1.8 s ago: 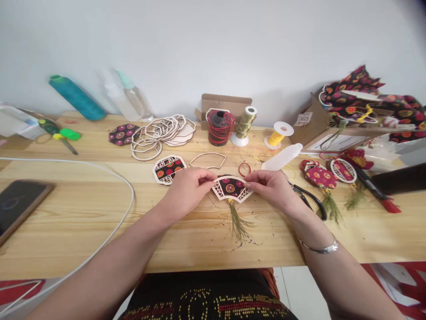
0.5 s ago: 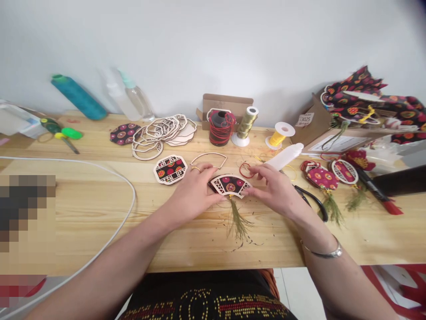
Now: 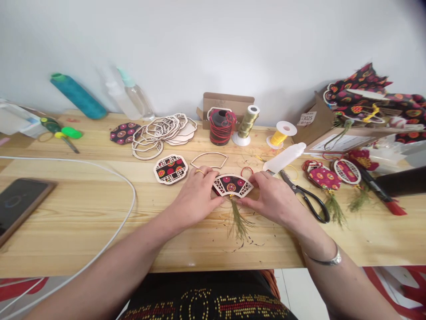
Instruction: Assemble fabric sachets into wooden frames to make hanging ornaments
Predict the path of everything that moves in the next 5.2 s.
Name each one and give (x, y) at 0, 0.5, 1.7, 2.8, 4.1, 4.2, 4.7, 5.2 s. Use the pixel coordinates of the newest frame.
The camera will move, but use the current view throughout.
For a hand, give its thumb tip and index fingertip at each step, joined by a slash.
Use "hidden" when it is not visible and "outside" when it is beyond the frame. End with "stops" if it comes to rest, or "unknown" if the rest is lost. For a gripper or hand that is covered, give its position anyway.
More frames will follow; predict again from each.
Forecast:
right hand: (239, 197)/(249, 186) (240, 196)/(246, 181) stops

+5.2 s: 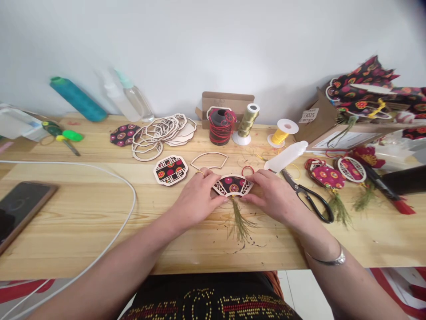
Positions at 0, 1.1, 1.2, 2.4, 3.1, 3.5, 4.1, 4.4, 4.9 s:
fan-shaped wooden lattice frame with green tassel: (232, 186) (233, 186) (232, 186) (236, 231) (235, 227) (242, 221) (252, 212) stops
plain fan-shaped wooden outline frame: (208, 161) (208, 161) (208, 161) (208, 161) (208, 161) (209, 160) (211, 159) (228, 158) (228, 174)
left hand: (227, 196)/(224, 183) (227, 194)/(223, 179) (228, 195)/(223, 179) (221, 191)/(218, 164) (219, 186)/(212, 157) (210, 172)/(209, 163) (203, 167)/(208, 170) (221, 174)/(220, 174) (238, 192)/(237, 190)
right hand: (243, 195)/(244, 181) (244, 194)/(244, 177) (244, 193)/(245, 178) (254, 236)/(244, 212) (253, 229)/(238, 206) unknown

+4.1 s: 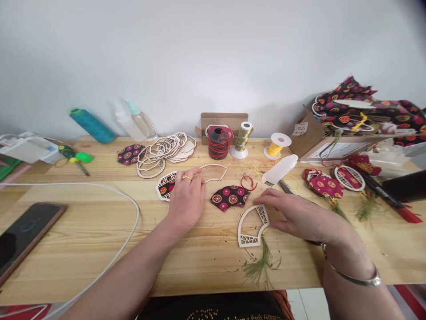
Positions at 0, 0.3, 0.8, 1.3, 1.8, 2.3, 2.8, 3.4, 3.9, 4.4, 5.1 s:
plain fan-shaped wooden outline frame: (210, 173) (226, 172) (226, 188) (232, 185) (230, 195) stops
left hand: (203, 182)/(208, 185) (219, 189)/(218, 188) (235, 206)/(235, 205) (207, 176)/(212, 170) (224, 207)/(223, 187) (224, 205)/(221, 188) (224, 208)/(219, 186) (224, 209)/(217, 191) stops
right hand: (271, 222)/(251, 205) (257, 194)/(252, 181) (244, 193)/(240, 186) (250, 184)/(245, 183) (248, 186)/(240, 187) (242, 193)/(236, 187) (250, 187)/(244, 185) (241, 207)/(245, 191) (240, 206)/(244, 189) (239, 207)/(246, 187) (240, 206)/(248, 193)

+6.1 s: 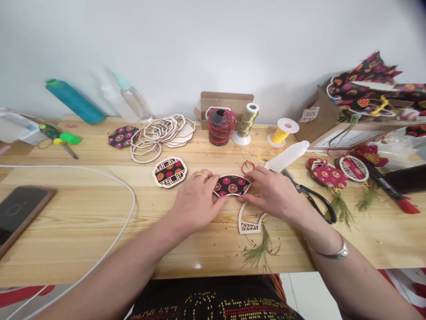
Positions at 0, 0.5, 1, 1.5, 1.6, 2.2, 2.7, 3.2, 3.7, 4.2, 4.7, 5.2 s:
left hand: (227, 193)/(220, 179) (228, 194)/(220, 180) (228, 194)/(221, 181) (223, 197)/(223, 184) (217, 193)/(223, 185) (228, 196)/(220, 182) (227, 196)/(220, 184) (226, 198)/(220, 185) (227, 199)/(225, 174) stops
right hand: (242, 195)/(245, 180) (242, 194)/(245, 181) (242, 195)/(244, 184) (242, 194)/(244, 182) (242, 195)/(244, 182) (242, 195)/(245, 183) (243, 195)/(247, 186) (243, 195)/(248, 188) (243, 195)/(247, 186) (243, 195)/(246, 184) (233, 193)/(229, 182) (233, 194)/(228, 182)

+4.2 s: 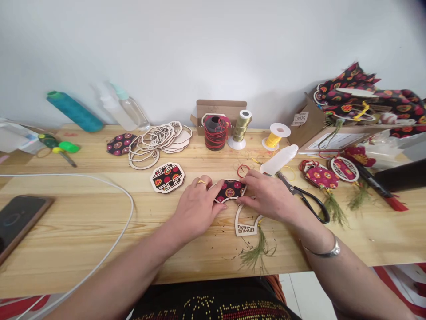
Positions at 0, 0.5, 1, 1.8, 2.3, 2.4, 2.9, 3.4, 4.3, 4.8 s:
left hand: (224, 202)/(223, 182) (224, 203)/(223, 183) (225, 205)/(223, 185) (224, 209)/(224, 182) (227, 207)/(223, 182) (228, 206)/(224, 184) (226, 203)/(223, 183) (225, 205)/(224, 183) (229, 209)/(225, 170) (219, 207)/(210, 177)
right hand: (240, 198)/(242, 188) (229, 196)/(225, 185) (229, 198)/(225, 185) (231, 196)/(227, 175) (237, 190)/(234, 178) (237, 197)/(234, 180) (239, 198)/(236, 186) stops

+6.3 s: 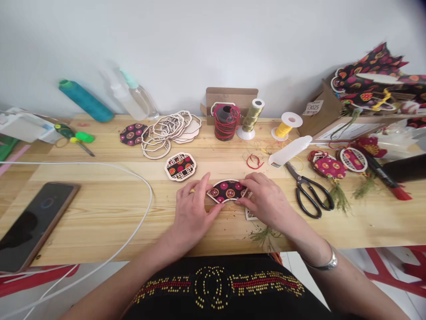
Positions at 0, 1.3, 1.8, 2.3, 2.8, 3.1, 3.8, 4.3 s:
right hand: (239, 198)/(239, 187) (276, 192)/(271, 193) (265, 199)/(269, 206) (245, 199)/(239, 179) (243, 198)/(239, 178) (242, 197)/(239, 178) (241, 197)/(239, 178) (255, 186)/(253, 177)

